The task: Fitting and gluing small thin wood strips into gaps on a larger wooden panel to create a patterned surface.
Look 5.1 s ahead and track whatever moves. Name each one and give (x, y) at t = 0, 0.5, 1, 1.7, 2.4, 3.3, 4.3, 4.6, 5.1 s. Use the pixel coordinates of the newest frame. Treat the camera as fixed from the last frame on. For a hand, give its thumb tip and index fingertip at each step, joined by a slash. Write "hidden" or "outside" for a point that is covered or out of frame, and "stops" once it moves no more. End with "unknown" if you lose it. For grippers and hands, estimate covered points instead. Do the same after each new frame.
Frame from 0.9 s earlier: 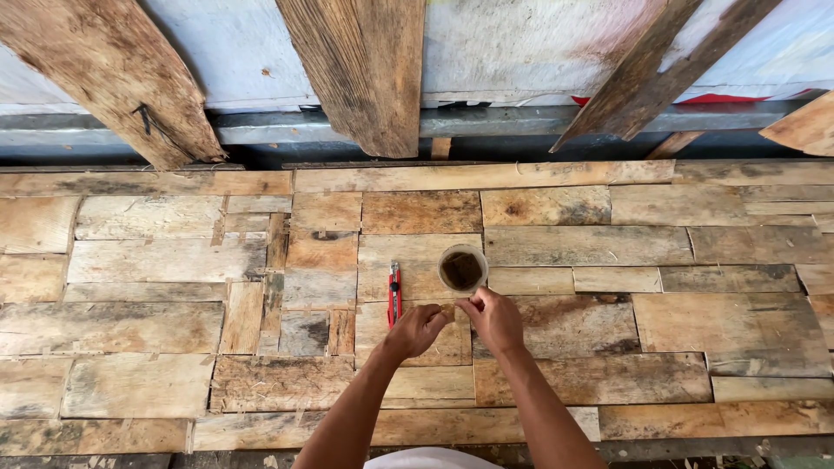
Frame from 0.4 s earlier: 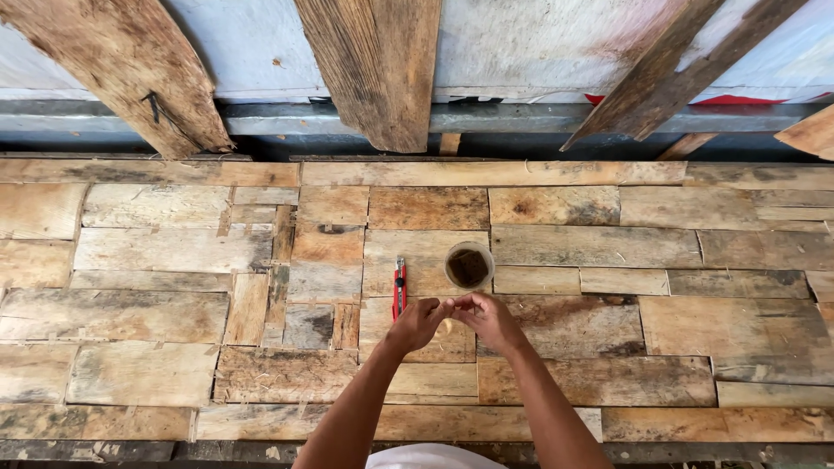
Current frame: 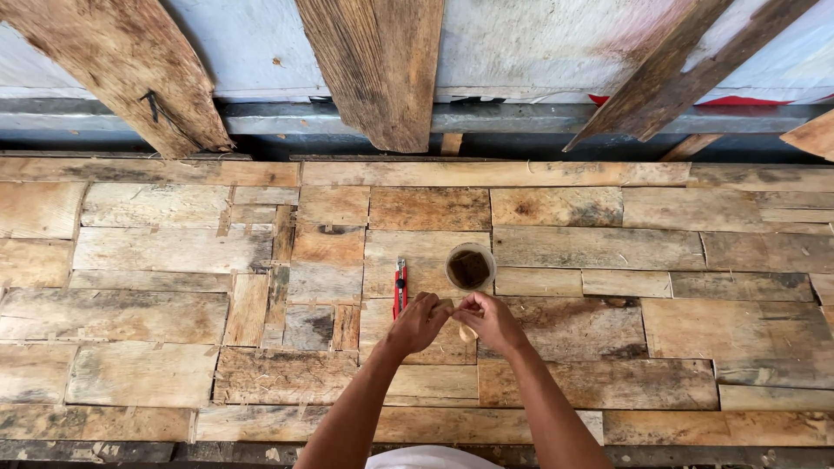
roll of brown tape: (443, 307) (445, 299) (444, 292) (432, 268) (425, 262) stops
strip of brown tape: (465, 332) (471, 327) (472, 324) (473, 321) (462, 294) (480, 266) (477, 271) (459, 287) (445, 308)
left hand: (446, 309)/(447, 311) (445, 302)/(443, 301) (442, 298)/(438, 290) (440, 280)/(431, 269) (440, 265)/(433, 254) (460, 283)/(448, 297) (456, 289)/(447, 299) (449, 300)/(440, 315) (426, 328)/(420, 342)
right hand: (452, 315)/(458, 313) (455, 305)/(454, 299) (455, 298)/(457, 292) (468, 285)/(464, 290) (477, 290)/(478, 286) (489, 254)/(506, 242) (462, 276)/(498, 274) (462, 277)/(500, 276) (474, 271)/(510, 272)

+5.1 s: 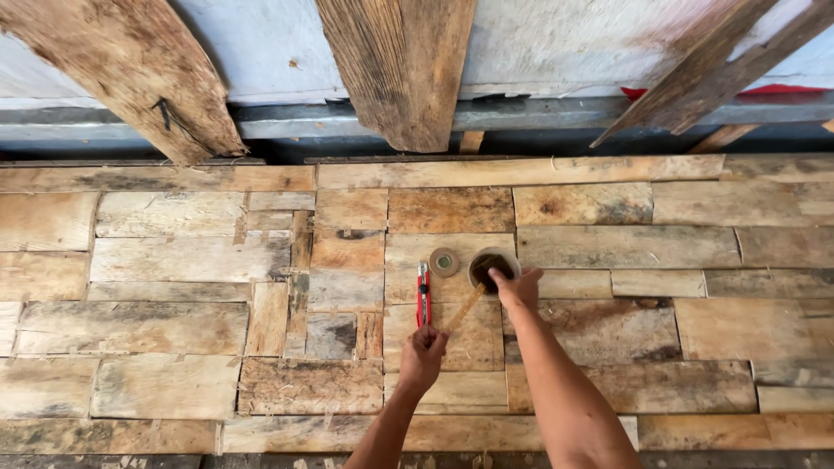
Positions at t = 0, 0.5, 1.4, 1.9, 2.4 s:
strip of brown tape: (464, 309) (451, 327) (411, 355) (459, 339) (519, 277)
left hand: (448, 331)/(442, 346) (434, 343)/(429, 359) (379, 387)/(379, 400) (426, 367)/(423, 376) (484, 294)/(476, 307)
right hand: (491, 269)/(527, 269) (474, 297)/(478, 298) (442, 328)/(444, 329) (494, 306)/(496, 308) (554, 257)/(555, 257)

